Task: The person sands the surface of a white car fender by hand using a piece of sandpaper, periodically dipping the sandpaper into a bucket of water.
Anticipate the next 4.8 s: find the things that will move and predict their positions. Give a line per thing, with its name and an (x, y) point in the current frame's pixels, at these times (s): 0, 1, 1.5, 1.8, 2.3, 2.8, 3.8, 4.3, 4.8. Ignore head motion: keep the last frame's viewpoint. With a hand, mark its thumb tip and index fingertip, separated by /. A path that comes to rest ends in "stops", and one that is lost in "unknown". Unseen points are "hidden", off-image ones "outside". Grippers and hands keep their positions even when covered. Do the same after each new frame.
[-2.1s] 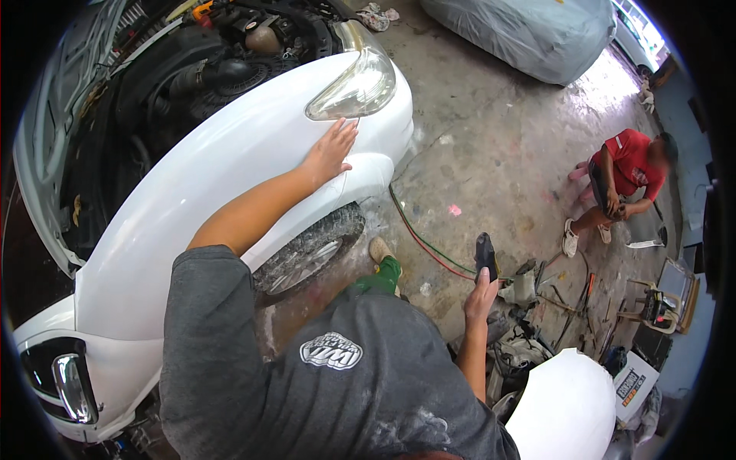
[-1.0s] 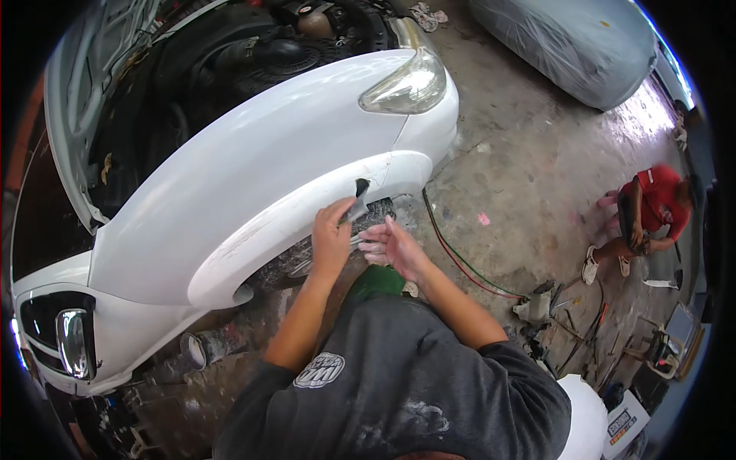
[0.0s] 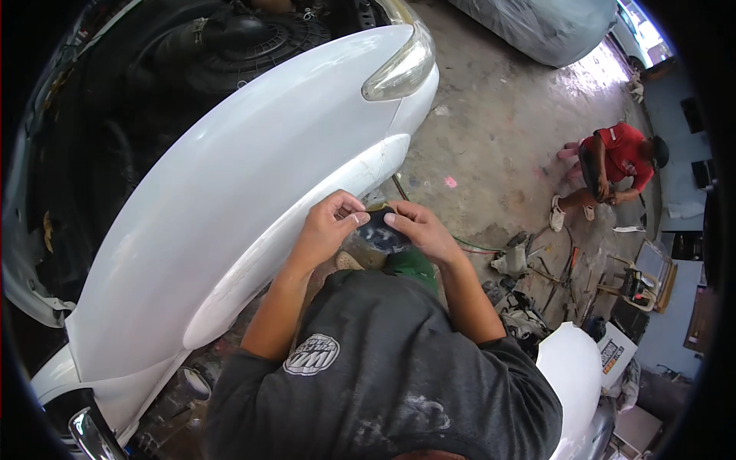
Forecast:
folded dark sandpaper with yellow-green backing: (383, 230) (416, 227) (433, 212) (444, 198) (442, 181) (421, 193) (387, 150) (379, 138) (388, 118)
left hand: (364, 217)/(361, 207) (398, 221)/(392, 225) (421, 208)/(420, 210) (437, 199)/(434, 199) (439, 215)/(439, 214) (414, 223)/(397, 207) (211, 161)/(203, 136) (164, 179)/(137, 153) (167, 177)/(141, 152)
right hand: (386, 216)/(375, 216) (414, 207)/(412, 213) (432, 185)/(424, 189) (452, 166)/(442, 170) (456, 165)/(440, 154) (432, 188)/(420, 186) (381, 164)/(389, 146) (368, 144)/(379, 131) (383, 127)/(386, 119)

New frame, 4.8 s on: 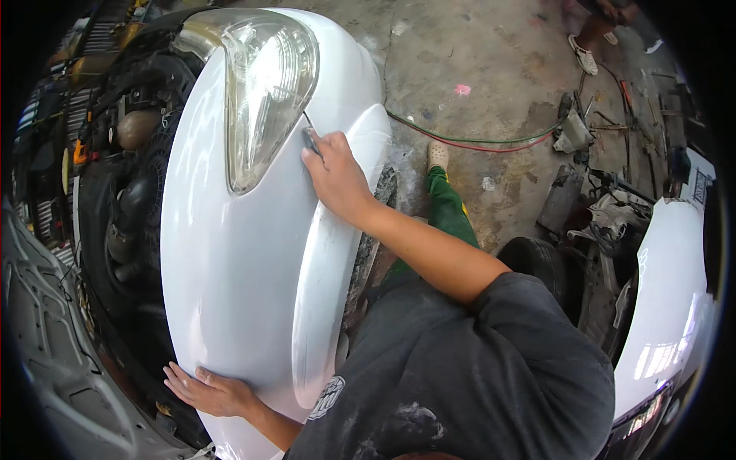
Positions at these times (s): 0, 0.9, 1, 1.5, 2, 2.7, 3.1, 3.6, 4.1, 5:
folded dark sandpaper with yellow-green backing: (312, 141) (324, 167) (314, 141) (326, 168) (305, 128) (308, 126) (331, 162) (321, 168) (313, 198) (342, 199)
right hand: (313, 161)/(314, 140) (320, 177)/(323, 175) (317, 167)/(317, 160) (325, 178)/(324, 166) (309, 153)/(309, 129) (311, 147)/(304, 122) (332, 174)/(334, 172) (315, 189)/(327, 161) (316, 210)/(314, 184) (334, 201)/(325, 182)

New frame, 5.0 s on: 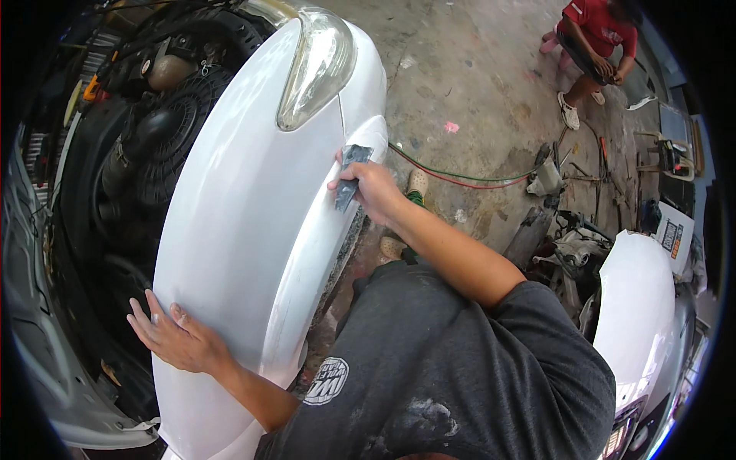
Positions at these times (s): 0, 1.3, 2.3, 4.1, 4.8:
folded dark sandpaper with yellow-green backing: (351, 176) (326, 129) (317, 140) (298, 146) (301, 153)
right hand: (346, 174)/(337, 160) (329, 146)/(327, 115) (321, 159)/(306, 129) (308, 166)/(288, 145) (314, 160)/(291, 139)

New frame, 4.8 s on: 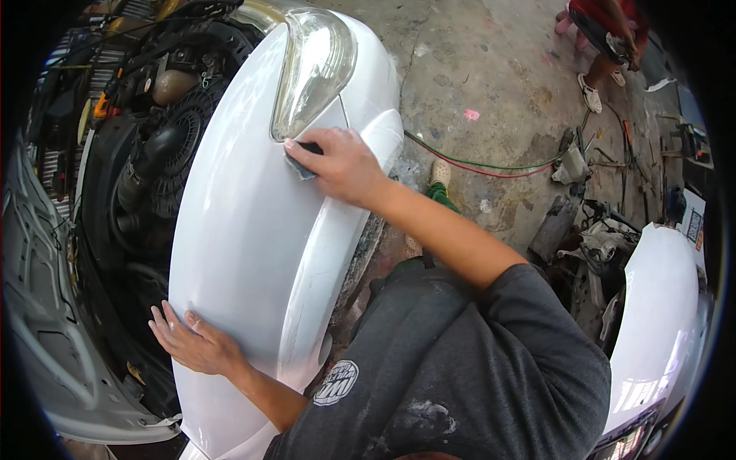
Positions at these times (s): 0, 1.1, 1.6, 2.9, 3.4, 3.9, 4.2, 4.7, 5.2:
folded dark sandpaper with yellow-green backing: (302, 159) (318, 163) (342, 258) (380, 440) (413, 429) (332, 426) (315, 400) (318, 419) (295, 421)
right hand: (317, 164)/(291, 146) (330, 180)/(298, 159) (326, 245)/(309, 240) (345, 424)/(342, 422) (332, 398)/(328, 397) (327, 396)/(328, 393) (317, 400)/(313, 399) (323, 421)/(314, 417) (297, 423)/(299, 421)

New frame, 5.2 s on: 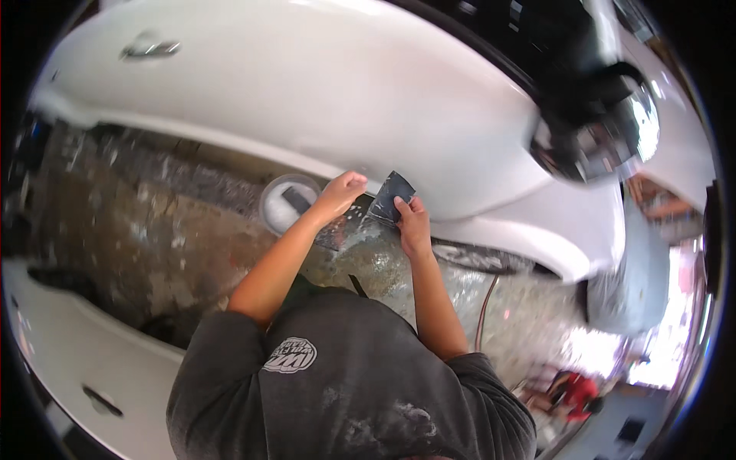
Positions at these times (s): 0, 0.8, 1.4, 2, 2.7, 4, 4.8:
folded dark sandpaper with yellow-green backing: (392, 197) (453, 245) (468, 207) (456, 215) (462, 212) (473, 215) (471, 214)
left hand: (369, 188)/(367, 183) (396, 182)/(405, 177) (389, 29)/(419, 7) (419, 55)/(449, 19) (422, 46)/(453, 22) (407, 36)/(428, 17) (399, 29)/(415, 2)
right hand: (394, 202)/(394, 204) (454, 242)/(451, 238) (460, 202)/(479, 215) (446, 213)/(468, 218) (456, 213)/(468, 215) (467, 211)/(482, 219) (465, 209)/(481, 218)

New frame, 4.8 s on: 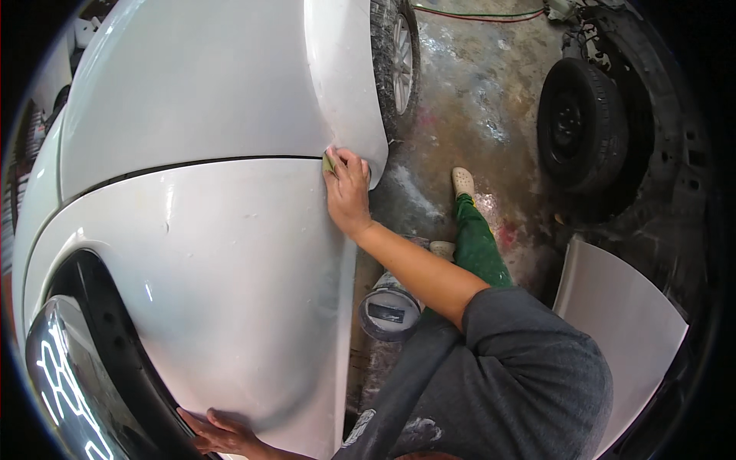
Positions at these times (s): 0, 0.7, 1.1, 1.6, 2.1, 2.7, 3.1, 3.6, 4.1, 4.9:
folded dark sandpaper with yellow-green backing: (329, 162) (313, 172) (334, 170) (328, 171) (343, 172) (313, 132) (317, 131) (328, 161) (429, 142) (247, 115)
left hand: (206, 414)/(179, 412) (204, 413)/(176, 410) (205, 412)/(177, 410) (203, 414)/(177, 412) (205, 415)/(180, 413) (208, 418)/(179, 414) (206, 415)/(178, 412) (209, 411)/(183, 409) (322, 323)/(290, 306) (359, 140)/(311, 158)
right hand: (325, 174)/(329, 146) (313, 184)/(311, 152) (328, 182)/(327, 157) (331, 185)/(329, 161) (343, 181)/(341, 162) (310, 144)/(312, 119) (312, 136)/(313, 122) (329, 165)/(328, 149) (419, 139)/(409, 133) (249, 133)/(252, 108)

